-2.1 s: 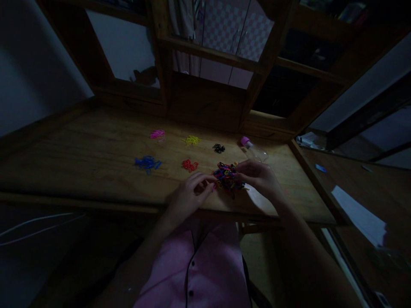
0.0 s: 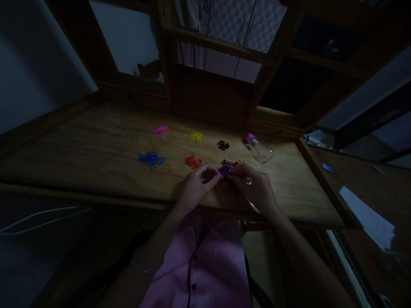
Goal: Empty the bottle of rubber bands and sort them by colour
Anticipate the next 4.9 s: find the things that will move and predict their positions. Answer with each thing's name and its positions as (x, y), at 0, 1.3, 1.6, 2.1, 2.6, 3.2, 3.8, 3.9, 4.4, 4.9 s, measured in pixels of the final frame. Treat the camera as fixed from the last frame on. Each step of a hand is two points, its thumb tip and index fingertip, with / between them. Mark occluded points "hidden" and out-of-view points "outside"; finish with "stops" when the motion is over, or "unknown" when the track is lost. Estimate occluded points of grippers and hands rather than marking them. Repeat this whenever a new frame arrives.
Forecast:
black rubber band: hidden hidden (240, 190) (224, 140) hidden hidden hidden hidden hidden hidden
black rubber band: hidden hidden hidden hidden hidden (223, 160) (227, 153) (227, 150) hidden hidden
left hand: (221, 176)/(219, 175) (221, 177)/(220, 176) (221, 177)/(220, 176) (220, 176)/(219, 176) (220, 176)/(219, 177) (220, 177)/(220, 177) (220, 177)/(220, 177) (220, 177)/(220, 177) (220, 178)/(220, 178) (236, 160)/(240, 160)
right hand: (234, 178)/(232, 173) (244, 199)/(234, 194) (247, 194)/(240, 187) (229, 141)/(226, 138) (227, 141)/(227, 138) (227, 162)/(223, 159) (232, 154)/(227, 152) (231, 150)/(226, 148) (249, 124)/(243, 128) (282, 132)/(274, 136)

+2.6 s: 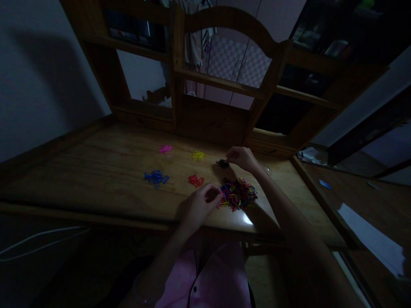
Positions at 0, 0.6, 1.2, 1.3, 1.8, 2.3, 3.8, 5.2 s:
black rubber band: hidden (224, 178) (227, 171) (227, 168) hidden hidden hidden hidden
left hand: (222, 195)/(221, 195) (222, 195)/(222, 195) (222, 196)/(222, 195) (222, 196)/(221, 195) (222, 196)/(221, 196) (236, 180)/(240, 179) (247, 185)/(240, 180) (246, 187)/(238, 186)
right hand: (227, 160)/(227, 157) (228, 180)/(224, 178) (232, 172)/(227, 170) (231, 169)/(227, 167) (246, 146)/(242, 148) (276, 153)/(269, 156) (251, 188)/(247, 178) (252, 185)/(246, 183)

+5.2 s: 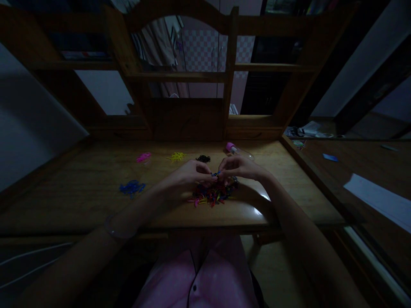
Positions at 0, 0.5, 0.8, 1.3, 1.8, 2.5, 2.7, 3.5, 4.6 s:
black rubber band: (215, 175) (215, 174) (213, 172) (214, 160) (212, 157) (194, 158) (198, 156) hidden hidden
left hand: (218, 179)/(213, 180) (216, 179)/(214, 180) (214, 176)/(213, 178) (212, 162)/(212, 162) (211, 159)/(211, 160) (192, 158)/(193, 160) (198, 157)/(200, 157) (158, 211)/(158, 223) (185, 196)/(188, 196)
right hand: (223, 177)/(220, 175) (222, 173)/(221, 174) (223, 172)/(222, 173) (218, 163)/(217, 163) (218, 162)/(217, 162) (220, 158)/(220, 159) (221, 158)/(221, 158) (152, 173)/(157, 172) (212, 180)/(209, 179)

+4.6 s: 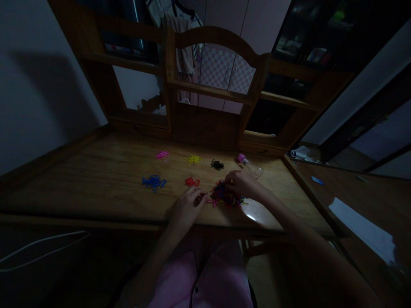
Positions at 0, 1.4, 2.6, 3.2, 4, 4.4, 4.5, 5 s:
pink rubber band: hidden (210, 201) (203, 192) (206, 195) (190, 202) (159, 159) (162, 155) hidden
red rubber band: hidden hidden (207, 190) (209, 193) (195, 202) (193, 185) (193, 184) hidden
left hand: (206, 196)/(208, 197) (208, 197)/(208, 197) (200, 191)/(200, 189) (204, 196)/(203, 193) (188, 202)/(186, 199) (160, 162)/(161, 161) (160, 157)/(162, 155) (142, 155)/(153, 156)
right hand: (228, 185)/(225, 184) (246, 207)/(243, 206) (245, 195)/(246, 196) (219, 202)/(214, 192) (197, 203)/(197, 207) (197, 184)/(195, 187) (197, 183)/(195, 186) (167, 158)/(170, 160)

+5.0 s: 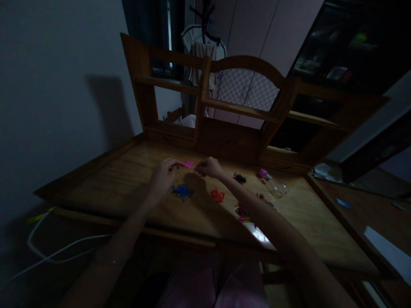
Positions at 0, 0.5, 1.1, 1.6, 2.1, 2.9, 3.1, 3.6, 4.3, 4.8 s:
red rubber band: hidden hidden hidden hidden hidden (247, 228) (248, 228) (246, 225) (241, 217) (242, 218)
left hand: (178, 165)/(185, 166) (227, 202)/(233, 202) (242, 208)/(245, 208) (245, 202)/(246, 202) (248, 208)/(248, 206) (244, 226)/(244, 226) (247, 230)/(248, 234) (245, 226)/(249, 227) (237, 219)/(240, 216) (239, 219)/(242, 218)
right hand: (196, 169)/(197, 170) (253, 181)/(250, 183) (279, 209)/(273, 209) (284, 210)/(277, 209) (257, 211)/(252, 208) (276, 225)/(271, 218) (273, 225)/(267, 220) (269, 228)/(260, 221) (279, 215)/(276, 213) (267, 212)/(264, 210)

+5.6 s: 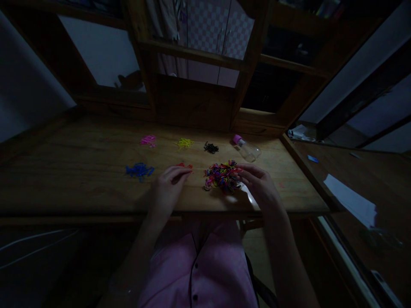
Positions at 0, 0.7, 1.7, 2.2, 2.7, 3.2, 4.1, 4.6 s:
red rubber band: (190, 169) (172, 172) hidden hidden hidden hidden hidden hidden
left hand: (191, 174)/(194, 173) (168, 176)/(174, 172) (223, 167)/(224, 167) (223, 160)/(222, 160) (225, 164)/(226, 162) (218, 156)/(220, 155) (206, 161)/(210, 162) (194, 169)/(194, 168)
right hand: (240, 171)/(238, 167) (205, 167)/(197, 159) (260, 170)/(258, 162) (260, 170)/(257, 163) (260, 171)/(256, 164) stops

